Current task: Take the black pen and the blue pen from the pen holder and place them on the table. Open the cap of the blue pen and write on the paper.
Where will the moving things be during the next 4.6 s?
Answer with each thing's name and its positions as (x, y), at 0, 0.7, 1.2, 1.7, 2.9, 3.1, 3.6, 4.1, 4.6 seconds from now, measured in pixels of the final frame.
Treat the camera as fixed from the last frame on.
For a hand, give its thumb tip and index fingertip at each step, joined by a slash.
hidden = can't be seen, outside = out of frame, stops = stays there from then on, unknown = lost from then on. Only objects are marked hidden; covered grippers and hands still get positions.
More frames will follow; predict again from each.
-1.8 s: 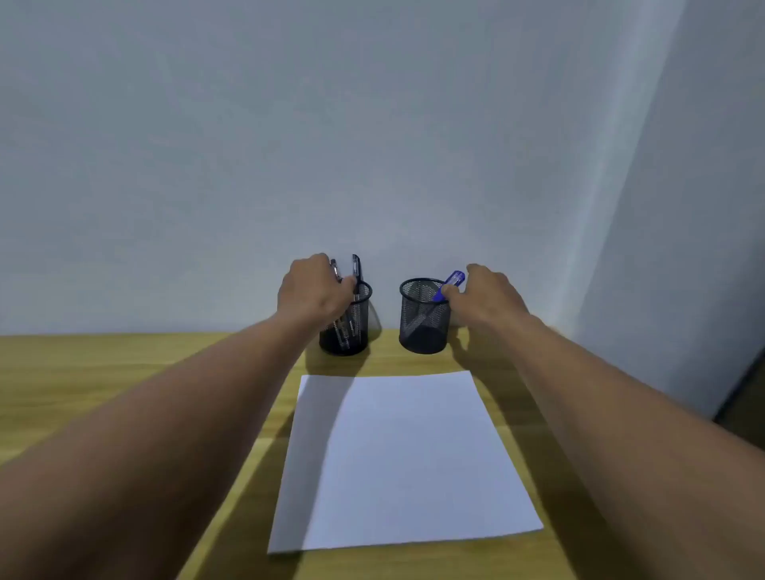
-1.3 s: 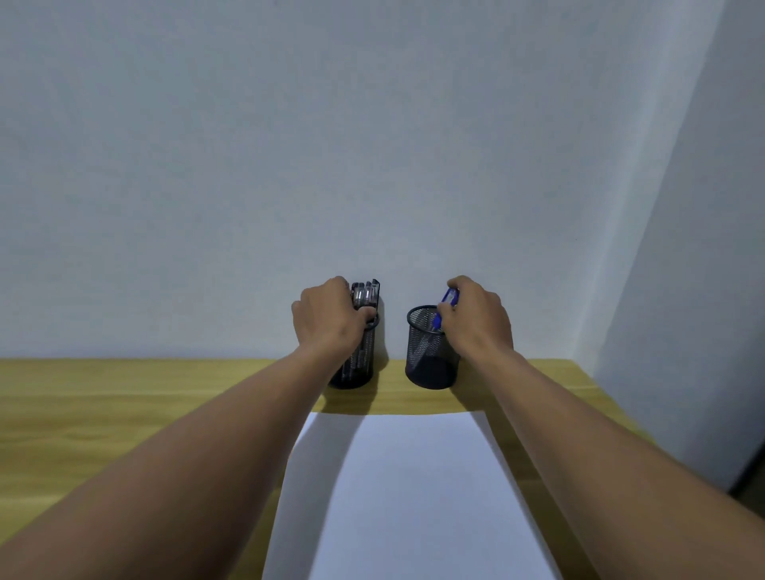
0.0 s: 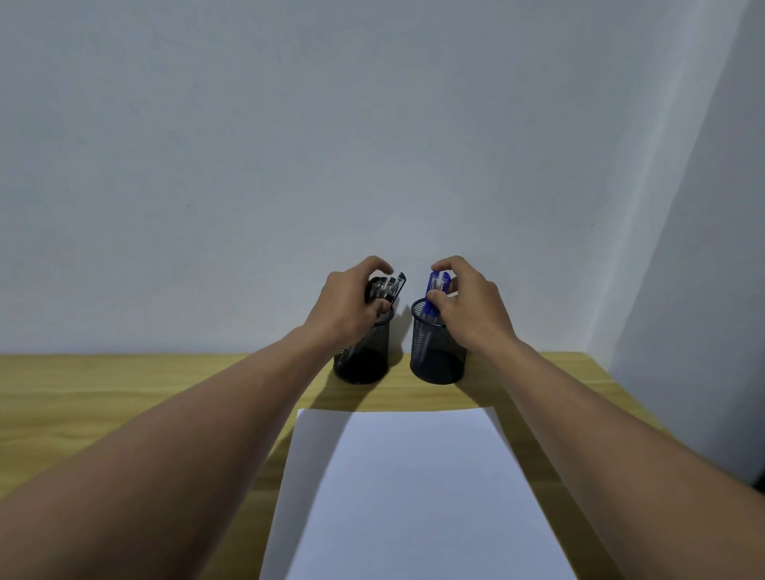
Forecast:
blue gel pen: (432, 310) (440, 277) (486, 284) (457, 361) (458, 399) (467, 396) (479, 393) (465, 351) (445, 357)
blue gel pen: (438, 311) (448, 279) (496, 282) (460, 359) (455, 392) (456, 393) (461, 394) stops
bunch of black gel pens: (375, 311) (367, 274) (340, 270) (369, 362) (369, 385) (350, 372) stops
black gel pen: hidden hidden hidden hidden (361, 399) (339, 389) stops
blue pen cap: hidden hidden hidden hidden (428, 401) (431, 396) (436, 388) (411, 351) (374, 360)
left hand: (385, 302)/(390, 275) (372, 253)/(388, 207) (351, 240)/(377, 192) (354, 363)/(400, 362) (394, 387)/(385, 376) (421, 396)/(427, 380) (417, 382)/(434, 382) (390, 351)/(406, 343) (365, 355)/(372, 346)
right hand: (435, 289)/(432, 267) (452, 247)/(453, 223) (485, 245)/(464, 218) (462, 358)/(432, 345) (462, 377)/(448, 365) (485, 386)/(459, 381) (496, 392)/(472, 385) (475, 356)/(482, 354) (403, 359)/(404, 356)

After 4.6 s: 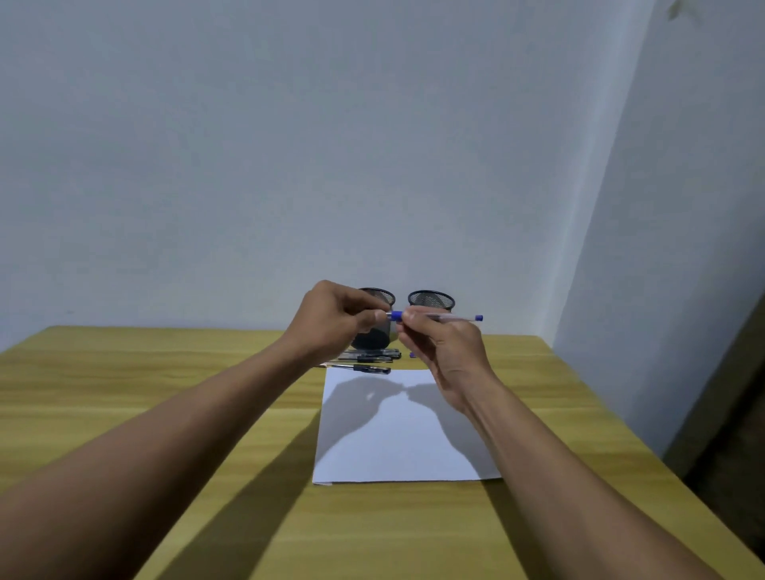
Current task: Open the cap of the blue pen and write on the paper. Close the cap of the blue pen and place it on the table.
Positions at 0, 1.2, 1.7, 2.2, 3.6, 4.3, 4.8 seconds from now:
blue gel pen: (428, 317) (389, 351) (372, 346) (365, 349) (369, 353) (379, 334) (389, 335)
blue pen cap: (387, 316) (312, 373) (302, 374) (302, 374) (302, 374) (302, 374) (324, 352)
left hand: (381, 314)/(385, 310) (304, 374)/(308, 369) (335, 412)/(323, 413) (333, 408)/(323, 405) (329, 414)/(311, 386) (306, 370)/(293, 361) (319, 359)/(319, 352)
right hand: (404, 317)/(404, 315) (362, 354)/(360, 357) (354, 346)/(347, 349) (347, 356)/(345, 362) (347, 359)/(351, 366) (358, 338)/(357, 343) (369, 339)/(369, 336)

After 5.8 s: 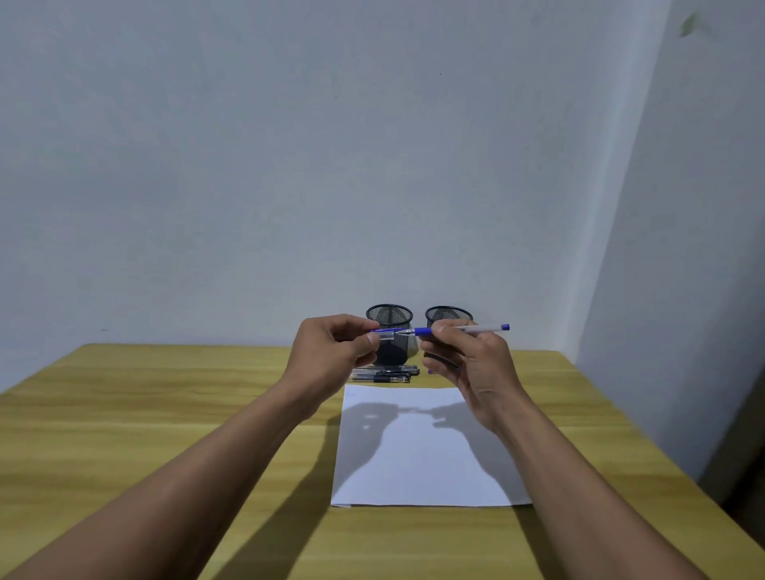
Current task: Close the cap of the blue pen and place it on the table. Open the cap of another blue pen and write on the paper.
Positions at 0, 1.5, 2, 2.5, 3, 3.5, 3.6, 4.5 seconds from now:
blue gel pen: (452, 330) (488, 339) (569, 365) (562, 367) stops
blue gel pen: (468, 371) (468, 371) (468, 371) (468, 371) (468, 371) (482, 366) (486, 362) (429, 348)
blue pen cap: (385, 331) (449, 328) (537, 351) (534, 352) hidden hidden hidden (527, 355)
blue pen cap: (437, 370) (437, 370) (437, 370) (437, 370) (449, 369) (461, 367) (463, 362) (386, 350)
left hand: (374, 338)/(377, 332) (443, 334)/(442, 320) (563, 399)/(545, 373) (570, 403)/(543, 387) (485, 371)/(476, 371) (449, 366)/(461, 369) (452, 360)/(464, 362) (383, 361)/(389, 349)
right hand: (431, 328)/(433, 328) (496, 342)/(489, 341) (575, 363)/(566, 366) (560, 363)/(561, 358) (510, 364)/(504, 352) (510, 361)/(502, 364) (517, 356)/(508, 359) (409, 349)/(410, 348)

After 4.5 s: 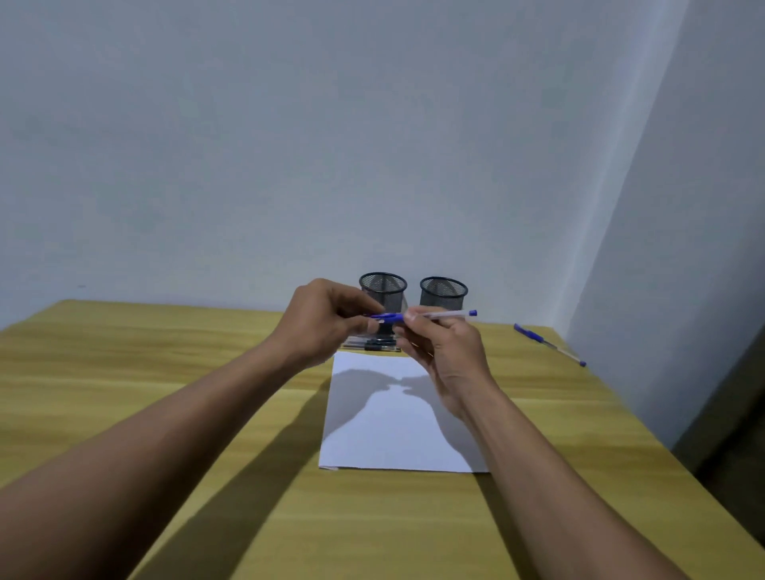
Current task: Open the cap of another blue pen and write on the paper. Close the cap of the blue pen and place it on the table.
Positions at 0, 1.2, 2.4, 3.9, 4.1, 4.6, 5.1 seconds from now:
blue gel pen: (423, 316) (366, 349) (370, 341) (378, 354) (384, 351) (375, 335) (405, 346)
blue pen cap: (379, 317) (307, 355) (302, 356) (302, 356) (302, 356) (303, 355) (338, 350)
left hand: (376, 327)/(382, 315) (303, 354)/(302, 351) (326, 393)/(317, 371) (327, 396)/(314, 373) (327, 396)/(314, 373) (308, 361)/(301, 347) (323, 351)/(331, 353)
right hand: (403, 317)/(404, 315) (357, 342)/(353, 352) (356, 345)/(353, 353) (360, 358)/(363, 364) (366, 353)/(368, 362) (361, 339)/(358, 343) (386, 343)/(384, 347)

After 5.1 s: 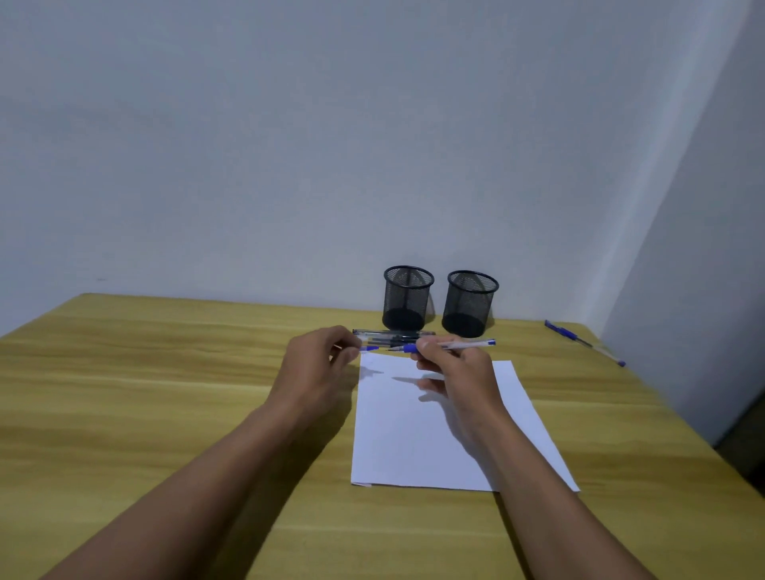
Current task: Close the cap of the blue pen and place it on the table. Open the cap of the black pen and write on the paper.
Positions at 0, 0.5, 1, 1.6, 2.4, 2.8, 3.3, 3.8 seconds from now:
blue gel pen: (442, 346) (462, 340) (465, 330) (484, 328) (601, 353) (590, 347) stops
blue pen cap: (368, 348) (405, 341) (406, 326) (429, 319) (561, 335) (557, 330) stops
left hand: (352, 349)/(361, 352) (389, 342)/(397, 338) (401, 332)/(408, 323) (424, 320)/(429, 316) (568, 359)/(541, 334) (571, 364)/(540, 360) (535, 345)/(508, 337) (382, 334)/(378, 319)
right hand: (419, 342)/(416, 346) (433, 337)/(431, 340) (439, 323)/(434, 328) (495, 332)/(495, 331) (609, 353)/(601, 358) (594, 345)/(593, 348) (565, 332)/(563, 322) (441, 344)/(431, 336)

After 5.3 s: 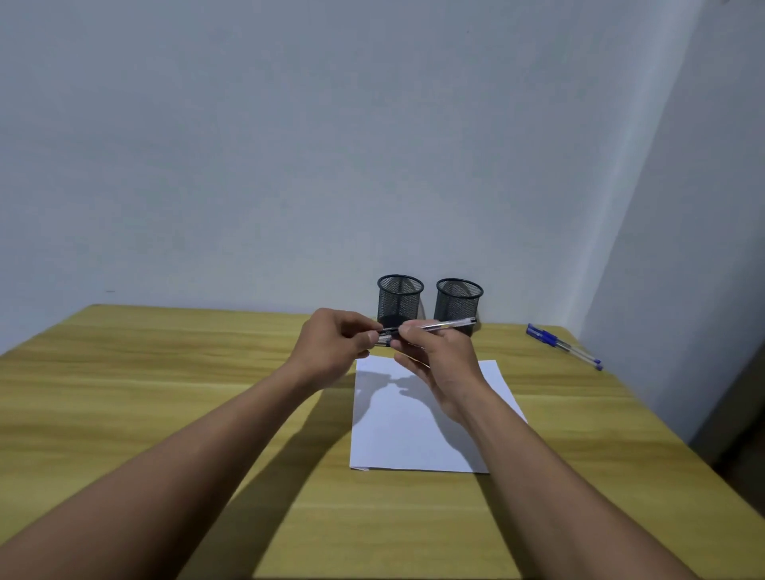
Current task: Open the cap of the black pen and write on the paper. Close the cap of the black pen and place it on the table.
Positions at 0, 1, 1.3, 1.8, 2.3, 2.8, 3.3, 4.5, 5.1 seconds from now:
black gel pen: (426, 328) (403, 356) (401, 359) (397, 356) (393, 362) (399, 361) (403, 358) (428, 333) (437, 331)
black pen cap: (382, 332) (349, 351) (341, 349) (341, 349) (341, 349) (341, 349) (341, 349) (367, 343) (389, 336)
left hand: (373, 335)/(378, 331) (345, 353)/(344, 349) (350, 368)/(343, 356) (360, 393)/(347, 369) (358, 394)/(347, 370) (357, 393)/(347, 368) (357, 392)/(347, 368) (355, 344)/(358, 339) (382, 337)/(382, 326)
right hand: (402, 331)/(402, 329) (383, 355)/(377, 361) (382, 359)/(377, 365) (376, 364)/(376, 370) (373, 366)/(374, 375) (380, 368)/(381, 376) (383, 365)/(383, 373) (406, 332)/(405, 332) (409, 328)/(407, 329)

